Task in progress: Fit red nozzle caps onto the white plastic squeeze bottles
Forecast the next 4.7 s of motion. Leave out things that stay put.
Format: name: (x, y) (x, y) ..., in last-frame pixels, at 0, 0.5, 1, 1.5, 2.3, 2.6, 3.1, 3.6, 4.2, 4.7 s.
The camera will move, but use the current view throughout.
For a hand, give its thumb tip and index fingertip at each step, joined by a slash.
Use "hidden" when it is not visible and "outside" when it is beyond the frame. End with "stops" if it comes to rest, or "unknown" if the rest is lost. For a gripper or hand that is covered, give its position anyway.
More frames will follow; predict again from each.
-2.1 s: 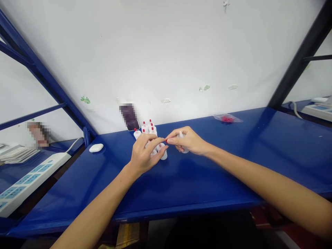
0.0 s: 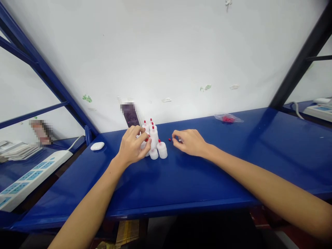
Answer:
red nozzle cap: (170, 140) (169, 139) (169, 138) (167, 142) hidden hidden hidden hidden (147, 140) hidden
white nozzle top: hidden hidden hidden (182, 149) hidden hidden hidden (173, 146) (145, 144) hidden
left hand: (150, 140)/(148, 141) (153, 143)/(153, 140) (158, 143)/(160, 141) (165, 144)/(166, 142) (172, 157)/(177, 154) (173, 157)/(176, 156) (172, 157)/(176, 154) (172, 154)/(175, 152) (151, 139)/(148, 140) (152, 141)/(152, 137)
right hand: (175, 140)/(174, 140) (170, 140)/(171, 138) (170, 138)/(171, 139) (166, 142)/(166, 145) (173, 156)/(162, 148) (173, 158)/(162, 147) (174, 157)/(160, 143) (172, 155)/(162, 139) (183, 136)/(182, 133) (180, 146)/(178, 146)

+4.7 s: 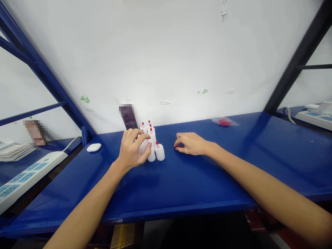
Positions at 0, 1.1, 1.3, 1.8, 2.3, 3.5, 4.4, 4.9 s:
red nozzle cap: (176, 147) hidden hidden (169, 161) (141, 131) (148, 133) hidden hidden
white nozzle top: hidden hidden hidden hidden hidden (186, 134) (187, 135) (184, 142)
left hand: (150, 143)/(150, 139) (172, 160)/(171, 161) (172, 161)/(171, 160) (171, 161)/(172, 159) (141, 132)/(141, 132) (147, 135)/(147, 135) (180, 177)/(180, 180) (178, 172)/(178, 175)
right hand: (178, 149)/(176, 148) (173, 160)/(159, 151) (172, 160)/(158, 150) (169, 160)/(160, 147) (187, 131)/(181, 126) (183, 138)/(186, 136) (186, 138)/(183, 139) (179, 147)/(178, 147)

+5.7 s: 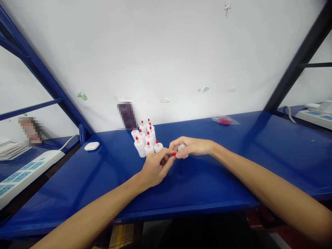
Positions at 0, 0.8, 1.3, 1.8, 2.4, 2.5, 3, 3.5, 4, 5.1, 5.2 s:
red nozzle cap: (173, 155) hidden hidden hidden hidden (133, 142) (143, 138) hidden hidden hidden hidden
red nozzle cap: hidden hidden hidden hidden hidden hidden (181, 146) (170, 155) (172, 156) hidden hidden
white nozzle top: (182, 147) hidden hidden hidden hidden hidden (141, 143) hidden hidden hidden hidden
left hand: (173, 158)/(175, 155) (174, 163)/(171, 169) (174, 164)/(171, 168) (174, 163)/(170, 168) (144, 144)/(141, 151) (139, 138)/(136, 145) (148, 138)/(145, 140) (163, 154)/(165, 153) (170, 158)/(171, 155) (169, 157)/(171, 156) (168, 156)/(171, 155)
right hand: (177, 160)/(174, 157) (171, 158)/(171, 164) (170, 163)/(170, 161) (172, 165)/(165, 158) (170, 145)/(168, 141) (176, 145)/(176, 141) (182, 147)/(183, 147) (170, 155)/(171, 156) (173, 157)/(173, 158) (171, 155)/(169, 154) (171, 154)/(168, 154)

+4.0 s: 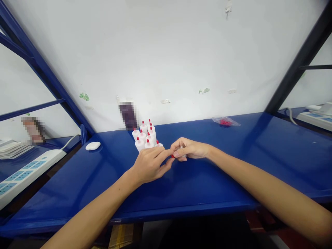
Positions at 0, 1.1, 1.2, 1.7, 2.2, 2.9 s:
red nozzle cap: (172, 156) hidden hidden (176, 127) (157, 135) hidden
left hand: (170, 159)/(172, 155) (169, 157)/(172, 156) (169, 156)/(172, 155) (179, 177)/(174, 181) (183, 189)/(174, 191) (183, 187)/(172, 190)
right hand: (173, 157)/(174, 159) (171, 155)/(170, 155) (171, 155)/(169, 155) (171, 132)/(165, 132) (152, 138)/(149, 138) (156, 144)/(159, 144)

